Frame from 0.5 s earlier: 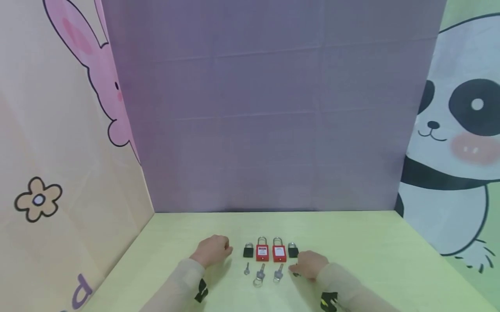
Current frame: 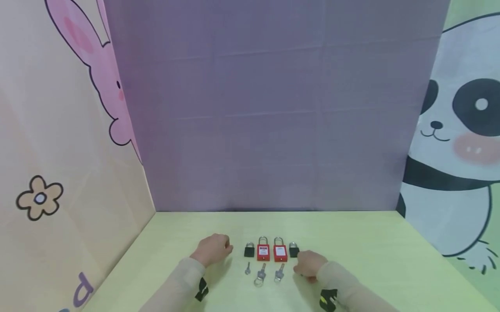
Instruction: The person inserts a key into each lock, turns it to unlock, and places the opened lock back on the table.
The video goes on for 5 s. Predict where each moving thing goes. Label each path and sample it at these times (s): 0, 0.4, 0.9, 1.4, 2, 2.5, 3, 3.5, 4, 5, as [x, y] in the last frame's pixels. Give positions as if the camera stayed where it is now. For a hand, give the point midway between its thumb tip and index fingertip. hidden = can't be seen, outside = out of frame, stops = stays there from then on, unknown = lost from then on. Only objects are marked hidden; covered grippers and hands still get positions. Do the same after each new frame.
small silver key with ring: [299, 272] [301, 271] [297, 238] [307, 237] [308, 242] [313, 241] [311, 234] [314, 234] [310, 236] [314, 235]
right hand: [299, 271] [303, 269] [297, 236] [308, 237] [310, 241] [310, 240] [309, 234] stops

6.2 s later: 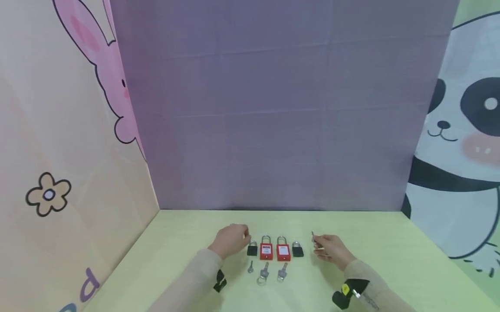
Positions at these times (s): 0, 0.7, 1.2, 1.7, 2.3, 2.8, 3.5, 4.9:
small black padlock: [298, 250] [300, 251] [301, 252] [297, 242] [282, 231] [279, 234] [275, 232] [272, 235]
left hand: [251, 239] [298, 251] [298, 252] [296, 245] [283, 230] [278, 229] stops

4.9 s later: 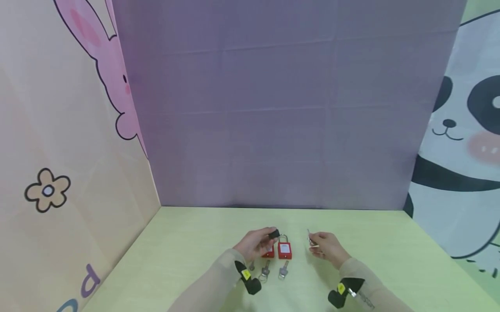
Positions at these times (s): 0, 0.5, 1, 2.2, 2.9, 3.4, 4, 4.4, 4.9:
small silver key with ring: [310, 237] [310, 237] [308, 239] [281, 244] stops
right hand: [311, 237] [312, 237] [309, 238] [284, 245] [282, 246] stops

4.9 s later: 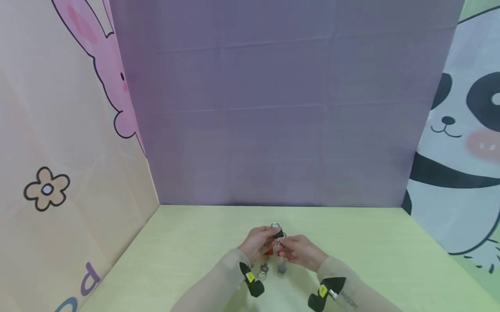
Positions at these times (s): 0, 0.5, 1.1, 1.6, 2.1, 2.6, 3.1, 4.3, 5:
right hand: [278, 242] [279, 241] [278, 240] [280, 242] [286, 224] [275, 223] [276, 222] [279, 220] [282, 224]

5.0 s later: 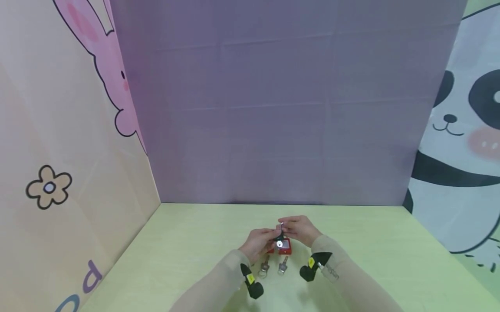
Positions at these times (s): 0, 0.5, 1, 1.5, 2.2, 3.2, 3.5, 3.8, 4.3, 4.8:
small black padlock: [280, 236] [281, 235] [280, 235] [278, 236] [288, 233] [308, 268] [307, 268] [306, 267] [305, 265] [309, 268]
small silver key with ring: [280, 244] [280, 244] [279, 244] [277, 246] [285, 244] [309, 281] stops
left hand: [282, 230] [283, 230] [281, 231] [279, 233] [289, 231] [309, 266] [308, 267] [306, 269] [304, 268] [311, 268]
right hand: [282, 223] [284, 220] [296, 219] [313, 226] [318, 227] stops

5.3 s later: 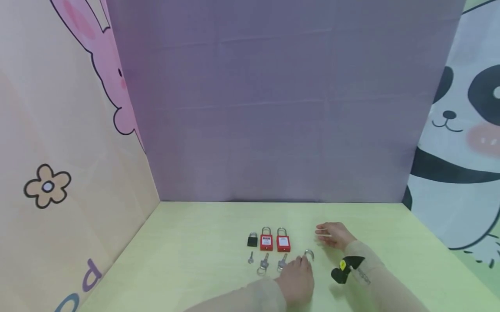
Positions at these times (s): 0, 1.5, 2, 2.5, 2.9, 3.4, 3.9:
small black padlock: [307, 257] [296, 243] stops
left hand: [313, 273] [263, 223] [241, 226] stops
right hand: [321, 227] [319, 227] [321, 227] [310, 228] [283, 261] [283, 266] [287, 269]

